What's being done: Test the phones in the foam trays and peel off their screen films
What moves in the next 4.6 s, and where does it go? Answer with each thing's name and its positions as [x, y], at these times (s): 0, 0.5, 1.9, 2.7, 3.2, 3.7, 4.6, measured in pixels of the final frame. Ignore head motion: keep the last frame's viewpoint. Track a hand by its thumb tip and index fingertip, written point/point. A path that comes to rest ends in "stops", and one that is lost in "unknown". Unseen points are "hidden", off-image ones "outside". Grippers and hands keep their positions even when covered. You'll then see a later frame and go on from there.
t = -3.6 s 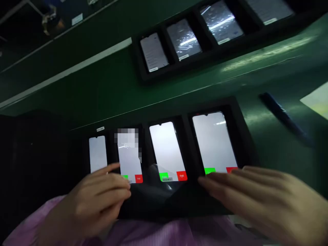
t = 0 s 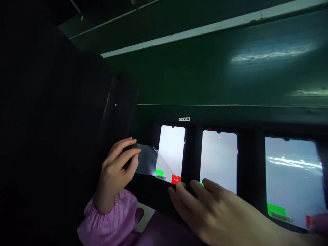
clear screen film with label: [171, 153] [163, 140] [178, 155] stops
left hand: [134, 154]/[141, 151] [142, 134]/[144, 127] [171, 193]/[174, 181] [201, 166]/[201, 150] [161, 153]/[157, 141] [195, 177]/[192, 158] [177, 192]/[179, 178]
right hand: [191, 199]/[174, 190] [177, 140]/[175, 143] outside/[273, 216] [295, 191]/[286, 168] outside unknown

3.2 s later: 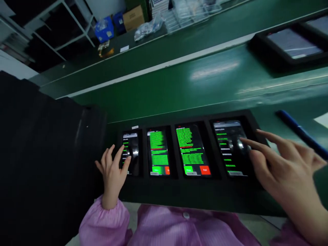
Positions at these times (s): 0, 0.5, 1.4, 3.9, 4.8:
left hand: [126, 156]/[123, 147] [151, 167]/[148, 153] [140, 183]/[135, 168] [128, 172]/[126, 162] [129, 172]/[127, 163]

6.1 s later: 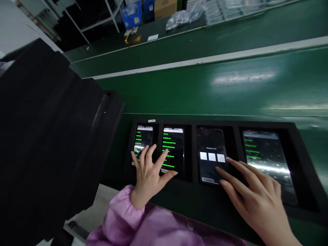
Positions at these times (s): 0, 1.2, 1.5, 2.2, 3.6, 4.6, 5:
left hand: [173, 170]/[167, 152] [170, 176]/[170, 162] [170, 176]/[171, 162] [171, 176]/[171, 163] [139, 170]/[137, 156] [139, 170]/[141, 158] [140, 171]/[140, 157]
right hand: [223, 179]/[217, 169] [223, 174]/[218, 169] [223, 174]/[218, 167] [231, 173]/[225, 163] unknown

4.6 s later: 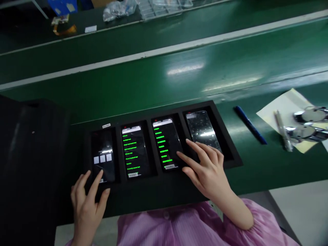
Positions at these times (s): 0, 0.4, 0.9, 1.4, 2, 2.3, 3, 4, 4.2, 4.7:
black foam tray of four phones: [152, 148] [152, 148] [152, 148] [152, 148] [152, 148] [152, 148] [152, 148] [143, 135] [145, 137] [150, 139]
left hand: [105, 186]/[102, 173] [106, 186]/[102, 171] [106, 185]/[102, 171] [107, 179]/[105, 167] [102, 188]/[96, 174] [106, 192]/[89, 176] [103, 161]/[89, 145] unknown
right hand: [184, 167]/[178, 154] [151, 183]/[149, 169] [140, 178]/[139, 163] [157, 171]/[150, 164] [161, 171]/[148, 164] [190, 173]/[181, 167] [217, 130]/[217, 119] [201, 89]/[200, 85] [200, 90]/[200, 86] [216, 147]/[205, 142]

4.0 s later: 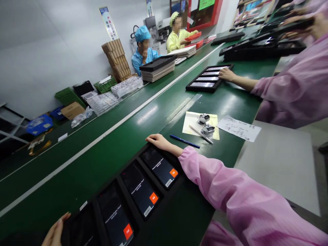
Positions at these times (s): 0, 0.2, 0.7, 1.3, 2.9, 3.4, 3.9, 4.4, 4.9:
right hand: [145, 140]/[145, 137] [145, 141]/[145, 138] [165, 178]/[159, 178] [169, 184]/[164, 186] [159, 191]/[148, 194] unknown

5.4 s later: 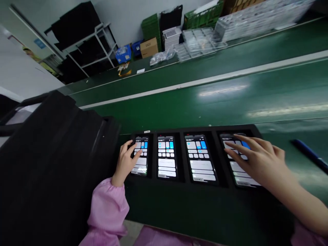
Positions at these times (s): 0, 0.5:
left hand: [139, 150]/[138, 144] [148, 151]/[146, 142]
right hand: [231, 150]/[227, 144] [190, 149]/[189, 145]

